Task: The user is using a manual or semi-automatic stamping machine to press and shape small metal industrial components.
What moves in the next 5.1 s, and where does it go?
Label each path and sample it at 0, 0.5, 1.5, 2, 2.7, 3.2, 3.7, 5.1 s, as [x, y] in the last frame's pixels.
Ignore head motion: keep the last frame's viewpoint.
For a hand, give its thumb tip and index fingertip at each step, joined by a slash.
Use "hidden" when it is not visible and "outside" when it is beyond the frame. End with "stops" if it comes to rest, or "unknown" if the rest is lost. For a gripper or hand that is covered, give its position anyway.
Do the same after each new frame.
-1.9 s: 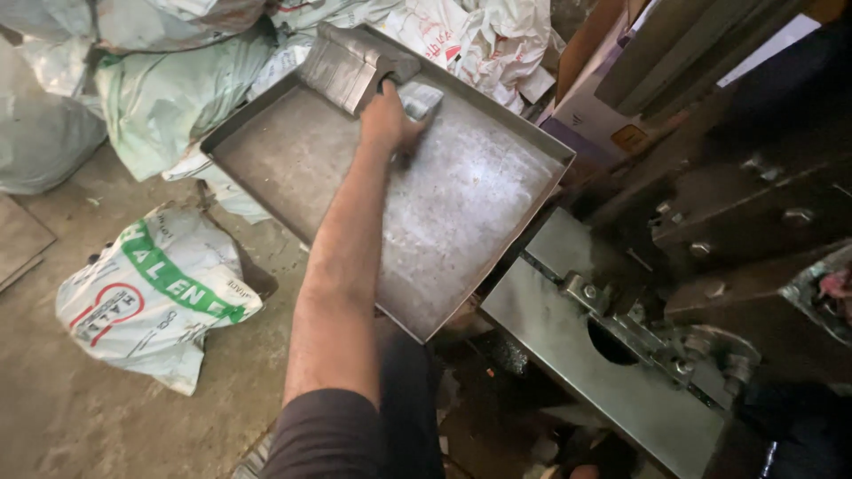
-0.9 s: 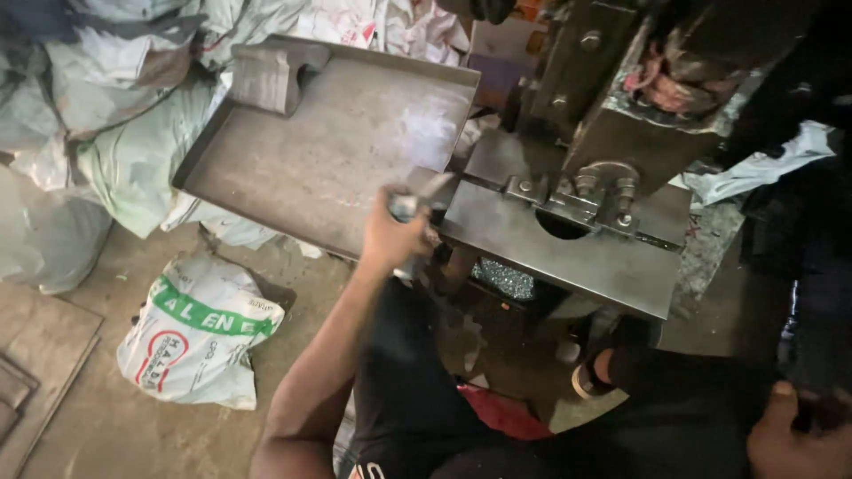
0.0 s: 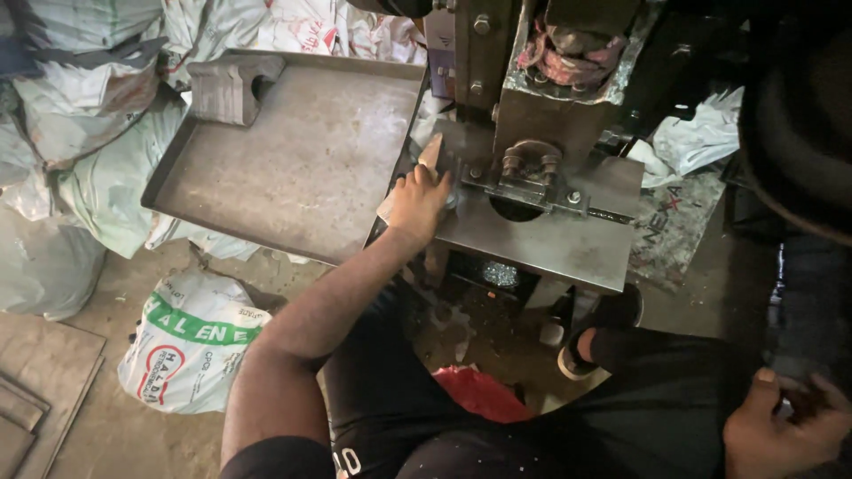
curved metal plate: hidden hidden hidden hidden [509, 206] [510, 210] [503, 217] [546, 241]
left hand: [435, 197]/[447, 169] [474, 217]/[464, 160] [435, 218]/[438, 199] [436, 213]/[433, 195] [508, 240]/[508, 219] [507, 248]/[508, 227] [502, 253]/[499, 234] [497, 245]/[501, 221]
right hand: [765, 392]/[797, 394] [748, 360]/[784, 361] [766, 398]/[780, 401] [678, 325]/[705, 327] [559, 203]/[567, 194] [530, 235]/[514, 215] [513, 247]/[503, 229] [559, 234]/[557, 234]

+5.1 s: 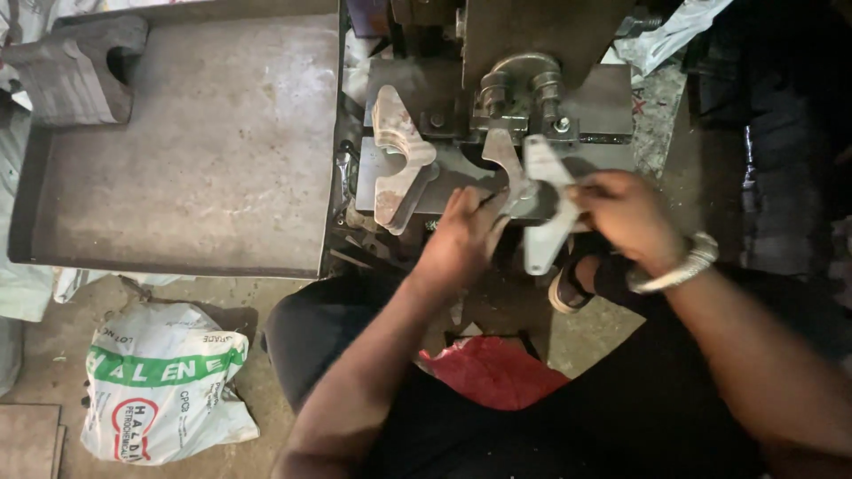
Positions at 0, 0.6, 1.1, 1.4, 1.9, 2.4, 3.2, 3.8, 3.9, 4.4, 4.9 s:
curved metal plate: [559, 202] [602, 144] [606, 138] [606, 138] [606, 138] [606, 138] hidden hidden hidden hidden hidden
curved metal plate: [514, 181] [521, 183] [516, 179] [526, 238] [512, 188] [521, 180] [604, 135] stops
curved metal plate: hidden hidden hidden hidden hidden [490, 187] [524, 172] [505, 185] [514, 225] [506, 187] [504, 188]
left hand: [505, 223]/[505, 193] [512, 230]/[511, 205] [515, 229]/[513, 194] [462, 217]/[448, 179] [407, 201]/[399, 172] [476, 239]/[482, 204] [513, 224]/[511, 197] [509, 230]/[506, 209] [499, 241]/[493, 208] [406, 199]/[397, 171] [400, 194]/[398, 167]
right hand: [573, 191]/[569, 191] [610, 132]/[624, 125] [531, 218]/[517, 184] [525, 227]/[518, 226] [516, 166]/[507, 176] [522, 170]/[520, 179] [610, 124]/[624, 118] [522, 220]/[505, 185] [524, 229]/[507, 206] [514, 163]/[507, 176] [514, 163]/[506, 174]

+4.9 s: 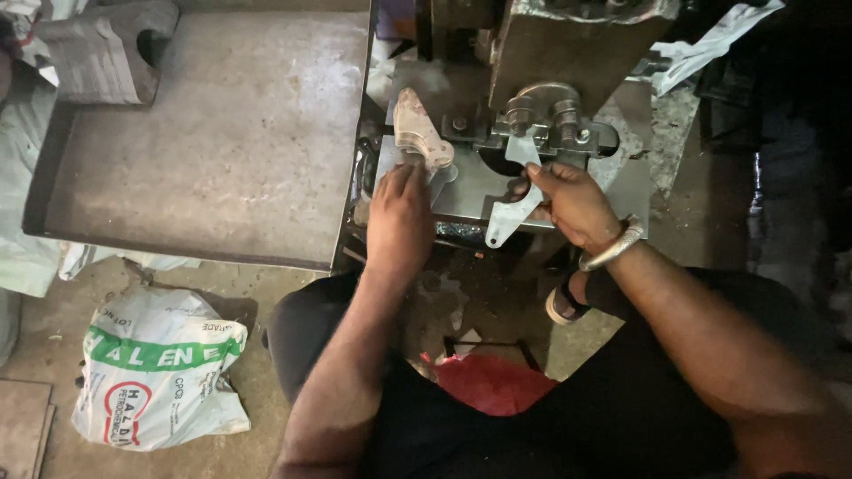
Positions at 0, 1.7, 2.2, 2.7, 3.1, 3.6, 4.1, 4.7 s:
curved metal plate: [527, 189] hidden [626, 156] [626, 156] [626, 156] [626, 156] hidden hidden
curved metal plate: hidden [577, 216] [499, 232] [543, 205] [526, 203] [530, 186] [637, 171] [628, 151]
curved metal plate: hidden hidden hidden hidden hidden [522, 204] [542, 188] [536, 189]
left hand: [419, 189]/[420, 162] [562, 251]/[585, 216] [498, 256]/[489, 225] [422, 202]/[411, 172] [425, 206]/[419, 175] [495, 245]/[496, 223] [531, 231]/[533, 203] [528, 234]/[525, 211]

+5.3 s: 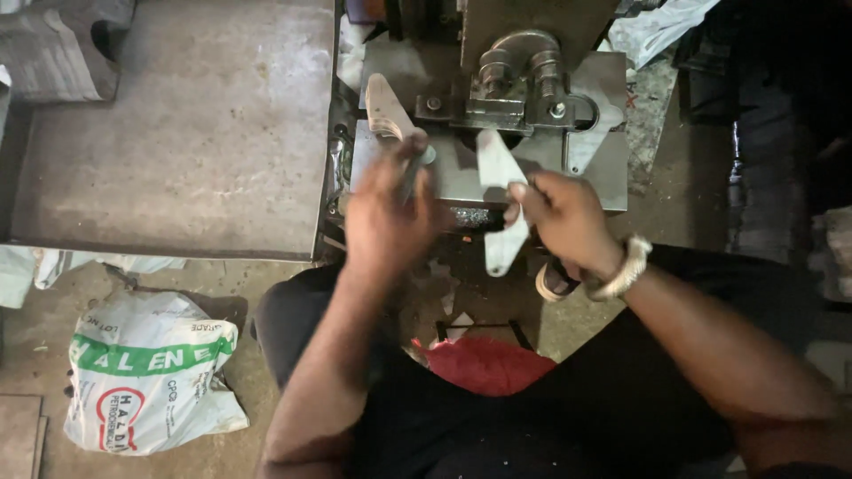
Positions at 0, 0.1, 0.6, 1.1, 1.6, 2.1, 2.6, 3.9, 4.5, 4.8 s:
curved metal plate: [513, 200] [509, 177] [500, 167] [521, 177] [612, 121] [601, 110] [601, 110] [601, 110] hidden hidden
curved metal plate: hidden hidden hidden [431, 140] [517, 167] [510, 156] [509, 155] [505, 177] [611, 126] [601, 124]
curved metal plate: hidden hidden hidden hidden hidden hidden hidden [473, 153] [517, 155] [519, 156]
left hand: [428, 177]/[417, 142] [402, 171]/[387, 139] [393, 180]/[392, 147] [419, 185]/[424, 150] [513, 218]/[518, 184] [507, 203]/[510, 172] [506, 205]/[511, 172] [455, 197]/[456, 168] [514, 203]/[515, 174] [510, 209]/[513, 185]
right hand: [518, 191]/[511, 196] [509, 162]/[502, 175] [503, 139]/[495, 153] [529, 171]/[524, 169] [632, 104]/[630, 102] [601, 115]/[632, 97] [548, 170]/[592, 123] [512, 150]/[504, 154] [633, 115]/[636, 112] [612, 109]/[627, 103]

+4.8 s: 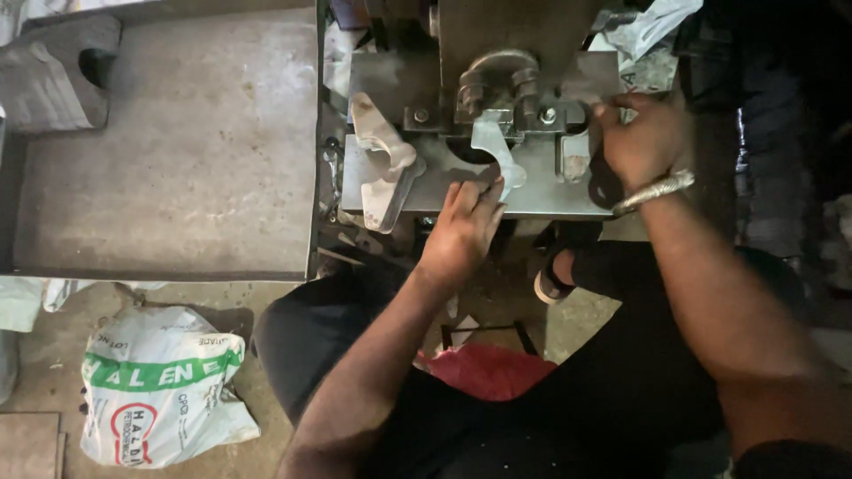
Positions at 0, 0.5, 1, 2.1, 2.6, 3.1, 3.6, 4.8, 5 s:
curved metal plate: [503, 162] [492, 157] [496, 184] [552, 179] [586, 117] stops
curved metal plate: hidden hidden hidden [493, 162] [496, 156] [496, 163] [489, 187] [493, 197] [488, 190]
left hand: [499, 214]/[500, 190] [496, 210]/[492, 180] [384, 189]/[367, 161] [490, 211]/[491, 178] [490, 214]/[496, 187] [498, 213]/[494, 177] [498, 232]/[489, 196] [389, 204]/[378, 174] [389, 203]/[380, 173]
right hand: [600, 107]/[615, 100] [513, 205]/[496, 162] [499, 167]/[491, 181] [572, 165]/[570, 160] [601, 101]/[610, 92] [548, 165]/[570, 145] [513, 232]/[500, 177] [500, 170]/[491, 183] [497, 169]/[490, 185]

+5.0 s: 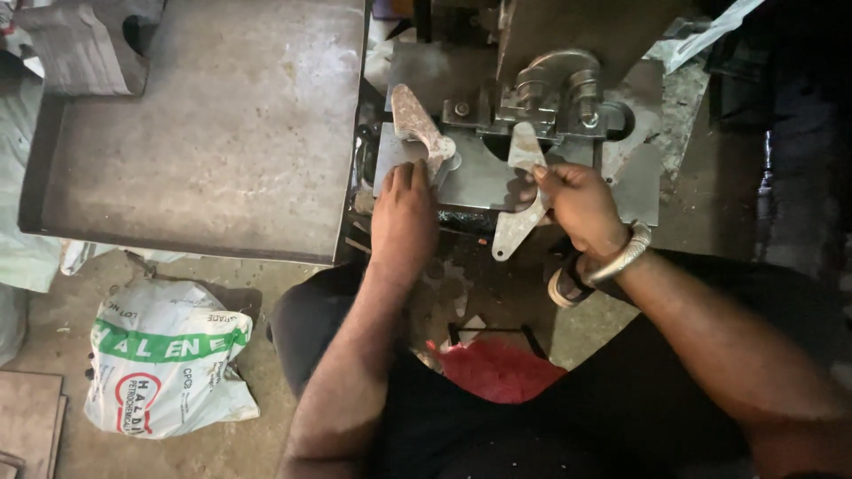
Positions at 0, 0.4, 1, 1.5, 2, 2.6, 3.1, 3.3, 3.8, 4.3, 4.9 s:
curved metal plate: [531, 190] [529, 181] [571, 197] [634, 134] [645, 123] [645, 123] [645, 123] [645, 123] hidden hidden hidden
curved metal plate: hidden hidden [530, 174] [546, 167] [546, 167] [539, 187] [533, 179] [530, 181] [657, 153] [642, 126] [642, 126]
curved metal plate: hidden hidden hidden hidden hidden hidden hidden [499, 164] [545, 160] [544, 163] [536, 198]
left hand: [427, 195]/[421, 164] [427, 202]/[423, 163] [520, 220]/[523, 188] [533, 217]/[532, 188] [536, 218]/[540, 182] [433, 182]/[417, 151] [433, 184]/[426, 152] [477, 203]/[479, 176] [537, 209]/[539, 179] [534, 214]/[537, 185] [526, 226]/[518, 193]
right hand: [537, 172]/[528, 187] [539, 151]/[531, 164] [583, 180]/[580, 184] [644, 114]/[651, 110] [608, 171]/[604, 146] [543, 166]/[532, 178] [541, 153]/[532, 168] [539, 158]/[537, 173] [668, 140]/[667, 137] [663, 118]/[686, 93] [549, 220]/[535, 196]

